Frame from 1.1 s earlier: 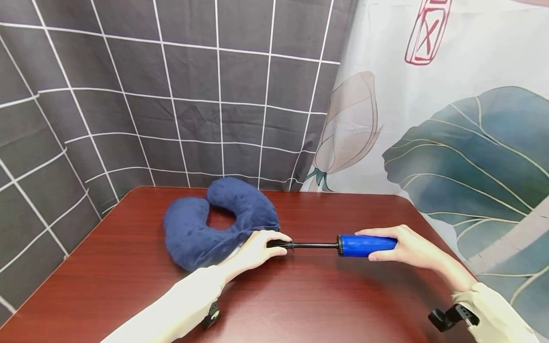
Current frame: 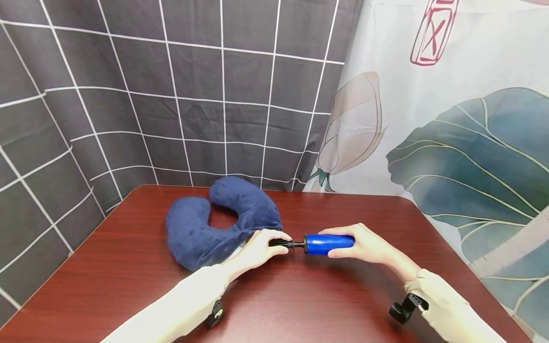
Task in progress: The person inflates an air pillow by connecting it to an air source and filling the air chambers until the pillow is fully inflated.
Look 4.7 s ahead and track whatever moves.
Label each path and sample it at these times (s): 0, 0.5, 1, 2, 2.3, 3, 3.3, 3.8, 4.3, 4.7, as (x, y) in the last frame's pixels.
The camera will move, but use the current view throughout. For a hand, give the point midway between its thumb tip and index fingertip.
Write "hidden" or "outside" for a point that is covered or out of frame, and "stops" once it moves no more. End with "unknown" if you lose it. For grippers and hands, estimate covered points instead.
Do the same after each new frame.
blue hand air pump with black nozzle: (316, 245) (309, 245) (324, 246) (347, 245) (335, 243) (309, 243) (307, 242) (318, 242) (338, 244) (350, 243)
right hand: (328, 246) (320, 246) (339, 248) (366, 245) (351, 244) (320, 244) (319, 244) (332, 244) (358, 245) (371, 244)

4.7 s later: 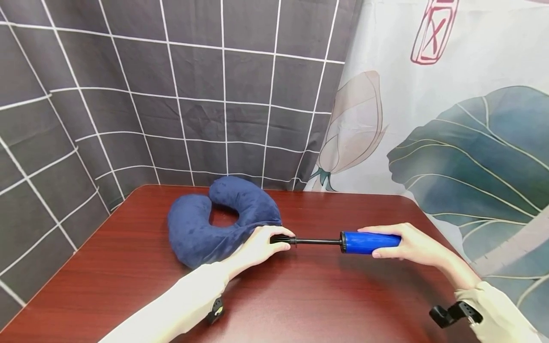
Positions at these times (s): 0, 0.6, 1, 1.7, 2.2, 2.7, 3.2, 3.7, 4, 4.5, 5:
blue hand air pump with black nozzle: (351, 242) (334, 241) (318, 240) (310, 240) (323, 240) (340, 239) (348, 238) (328, 237) (314, 237) stops
right hand: (372, 243) (349, 242) (330, 241) (323, 241) (338, 242) (359, 240) (367, 240) (341, 239) (326, 238) stops

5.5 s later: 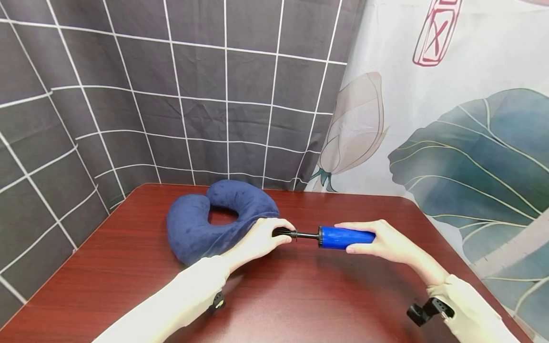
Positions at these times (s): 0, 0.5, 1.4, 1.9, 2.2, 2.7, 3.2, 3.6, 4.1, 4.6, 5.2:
blue hand air pump with black nozzle: (329, 237) (346, 239) (331, 237) (312, 235) (311, 234) (326, 237) (348, 239) (353, 237) (333, 238) (311, 236) (313, 236)
right hand: (346, 239) (367, 240) (346, 239) (323, 236) (323, 235) (343, 239) (368, 240) (372, 238) (349, 238) (324, 237) (326, 238)

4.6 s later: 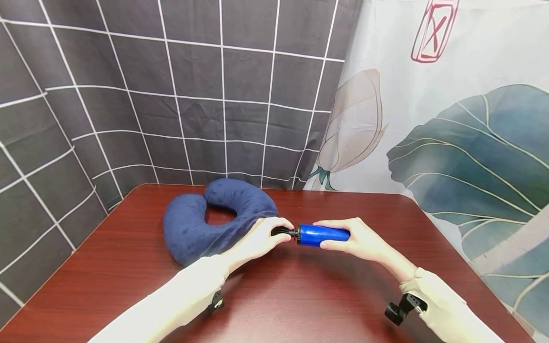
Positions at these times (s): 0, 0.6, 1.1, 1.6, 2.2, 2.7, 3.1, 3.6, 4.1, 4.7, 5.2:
blue hand air pump with black nozzle: (310, 235) (312, 236) (331, 237) (352, 237) (326, 234) (308, 233) (317, 233) (343, 236) (350, 235) (310, 232) (311, 230)
right hand: (323, 236) (325, 237) (351, 237) (374, 237) (343, 233) (321, 234) (332, 234) (363, 236) (370, 236) (324, 232) (326, 231)

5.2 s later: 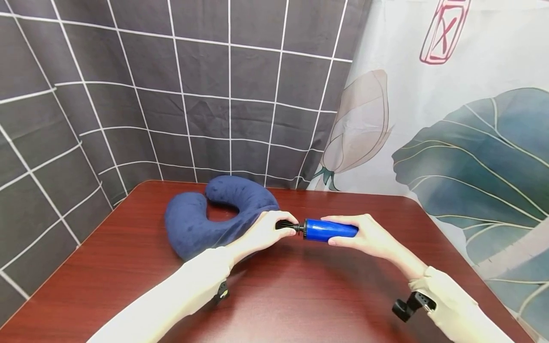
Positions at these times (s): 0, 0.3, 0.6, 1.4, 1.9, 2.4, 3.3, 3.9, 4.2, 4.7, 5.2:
blue hand air pump with black nozzle: (316, 231) (326, 234) (342, 235) (347, 234) (310, 232) (309, 233) (310, 230) (310, 229) (309, 228) (309, 226) (320, 226)
left hand: (300, 229) (302, 231) (302, 231) (301, 228) (299, 229) (298, 230) (291, 227) (266, 224) (258, 219) (255, 220) (252, 220)
right hand: (331, 232) (344, 236) (363, 237) (366, 235) (324, 234) (319, 236) (317, 232) (313, 229) (306, 229) (301, 232) (311, 230)

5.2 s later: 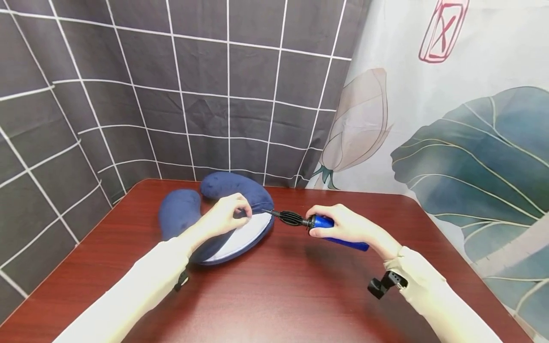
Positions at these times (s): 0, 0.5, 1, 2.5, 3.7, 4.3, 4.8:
blue hand air pump with black nozzle: (319, 225) (320, 223) (333, 217) (347, 219) (355, 224) stops
right hand: (310, 228) (314, 227) (326, 220) (343, 220) (313, 210) (277, 218) (269, 221)

